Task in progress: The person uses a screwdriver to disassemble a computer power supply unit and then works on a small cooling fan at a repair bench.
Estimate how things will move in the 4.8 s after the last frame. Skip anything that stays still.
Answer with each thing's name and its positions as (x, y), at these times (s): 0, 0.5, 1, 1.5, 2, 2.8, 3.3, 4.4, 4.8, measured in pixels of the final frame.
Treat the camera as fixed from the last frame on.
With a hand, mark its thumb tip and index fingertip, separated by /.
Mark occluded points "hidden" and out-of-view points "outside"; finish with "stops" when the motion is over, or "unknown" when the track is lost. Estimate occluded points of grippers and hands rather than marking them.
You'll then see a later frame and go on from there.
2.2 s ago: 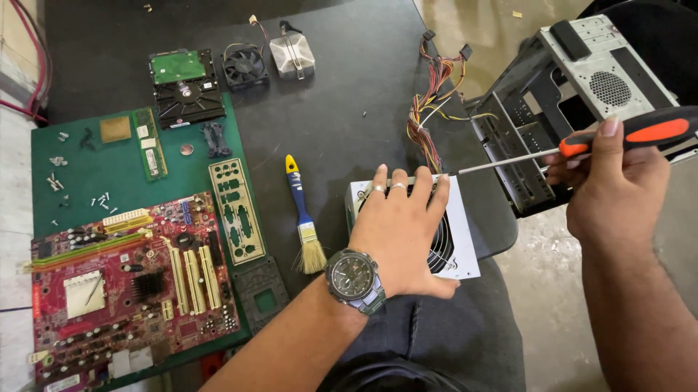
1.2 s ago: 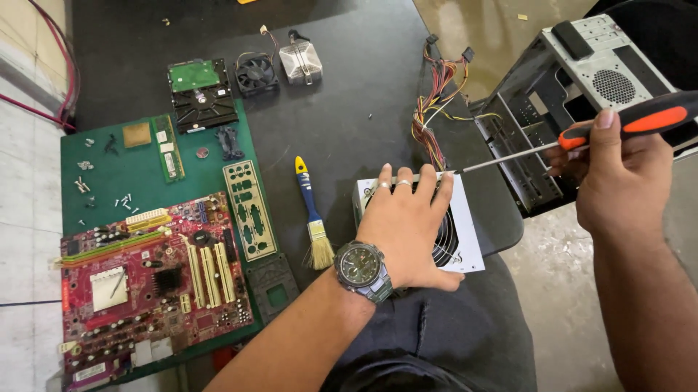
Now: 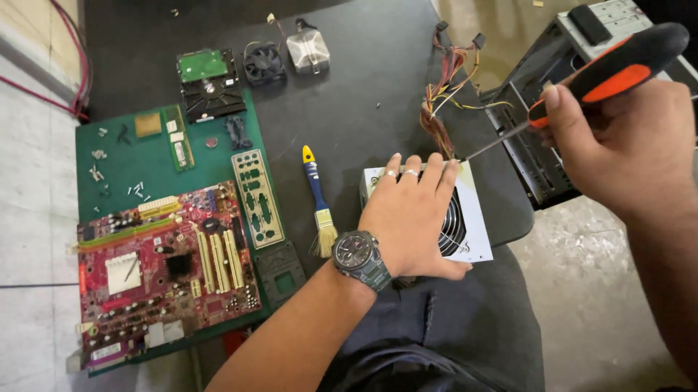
orange and black screwdriver: (567, 98) (561, 106) (567, 107) (571, 105) (563, 102) (532, 90) (507, 111) (511, 134) (524, 111)
right hand: (554, 91)/(549, 118) (543, 109)/(550, 126) (548, 110)/(562, 139) (553, 106)/(556, 133) (543, 104)/(585, 152) (502, 102)/(534, 83) (515, 112)/(528, 56) (500, 125)/(583, 95) (525, 95)/(585, 53)

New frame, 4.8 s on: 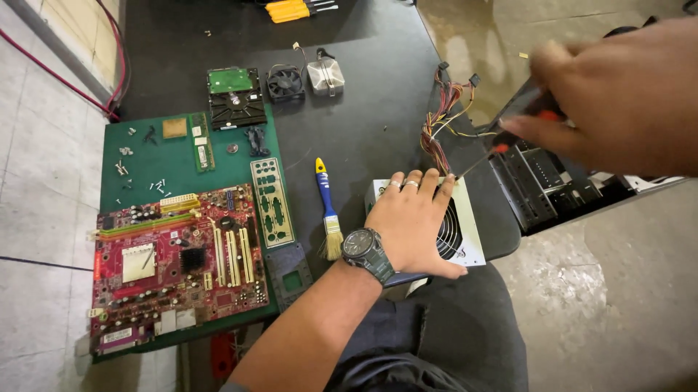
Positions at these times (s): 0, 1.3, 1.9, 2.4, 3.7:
orange and black screwdriver: (513, 135) (517, 132) (516, 136) (522, 135) (480, 88)
right hand: (514, 121)/(560, 93) (528, 95)/(584, 102) (542, 138)/(538, 99) (532, 114)/(586, 108) (510, 62)/(520, 69)

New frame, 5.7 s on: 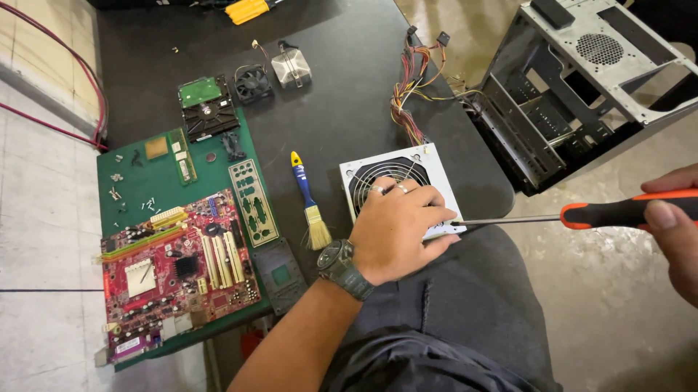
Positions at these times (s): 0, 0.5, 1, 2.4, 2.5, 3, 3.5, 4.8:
orange and black screwdriver: (583, 216) (580, 221) (575, 227) (569, 212) (569, 210) (566, 204) (566, 207) (542, 190)
left hand: (455, 235)/(450, 224) (453, 227)/(445, 230) (459, 234)/(441, 235) (451, 236)/(464, 213) (451, 236)/(464, 213) (452, 237)/(463, 211) (453, 238)/(465, 211) (540, 238)/(555, 213)

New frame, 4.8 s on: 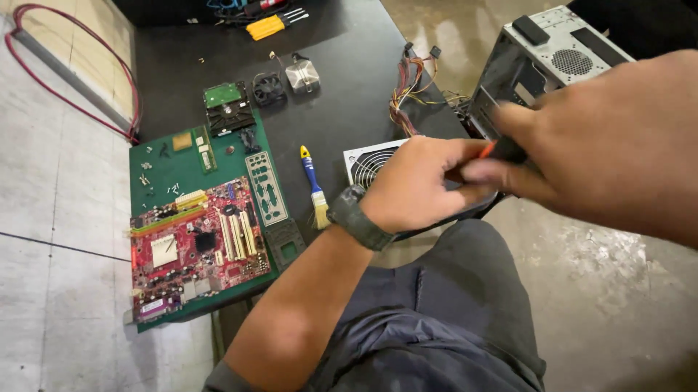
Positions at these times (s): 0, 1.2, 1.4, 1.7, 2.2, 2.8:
orange and black screwdriver: (496, 150) (490, 172) (508, 173) (503, 174) (503, 166) (497, 163)
left hand: (494, 186)/(505, 167) (458, 207)/(461, 207) (459, 206)/(462, 206) (458, 207)/(459, 210) stops
right hand: (484, 170)/(518, 133) (508, 177)/(504, 140) (520, 174)/(568, 151) (521, 187)/(522, 143) (509, 152)/(569, 140) (495, 165)/(511, 137)

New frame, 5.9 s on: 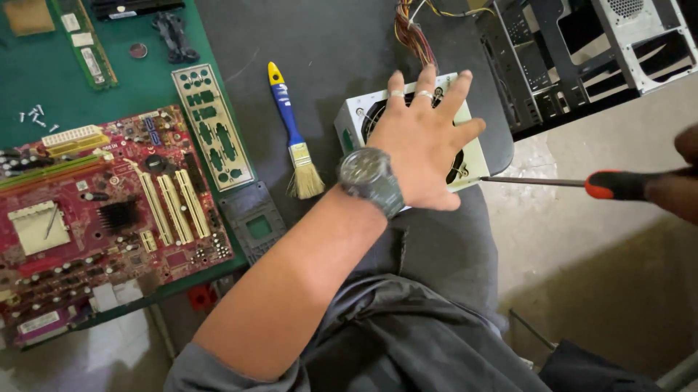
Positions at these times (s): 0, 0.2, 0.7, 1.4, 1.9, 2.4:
orange and black screwdriver: (602, 185) (594, 192) (606, 182) (605, 188) (614, 180) (636, 159)
left hand: (454, 207)/(483, 123) (455, 199)/(477, 129) (456, 196)/(476, 127) (456, 198)/(477, 124) (457, 200)/(481, 121) (461, 193)/(488, 122)
right hand: (655, 165)/(654, 175) (629, 179)/(629, 186) (619, 196)/(621, 195) (609, 210)/(612, 200) unknown

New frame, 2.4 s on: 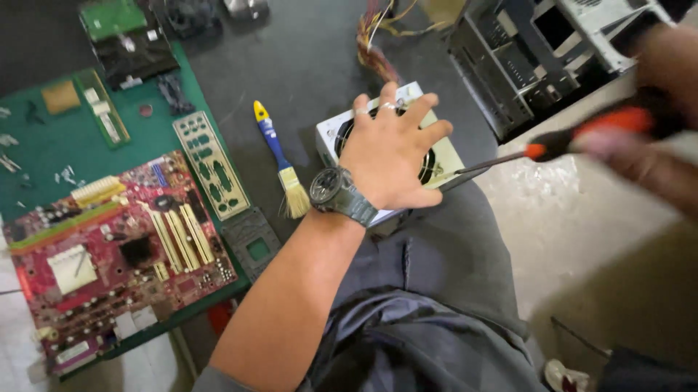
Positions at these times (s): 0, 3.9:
orange and black screwdriver: (562, 143) (454, 112)
silver power supply unit with cables: (387, 152) outside
left hand: (436, 199)/(449, 129) outside
right hand: (598, 177)/(600, 130) (517, 113)/(489, 112)

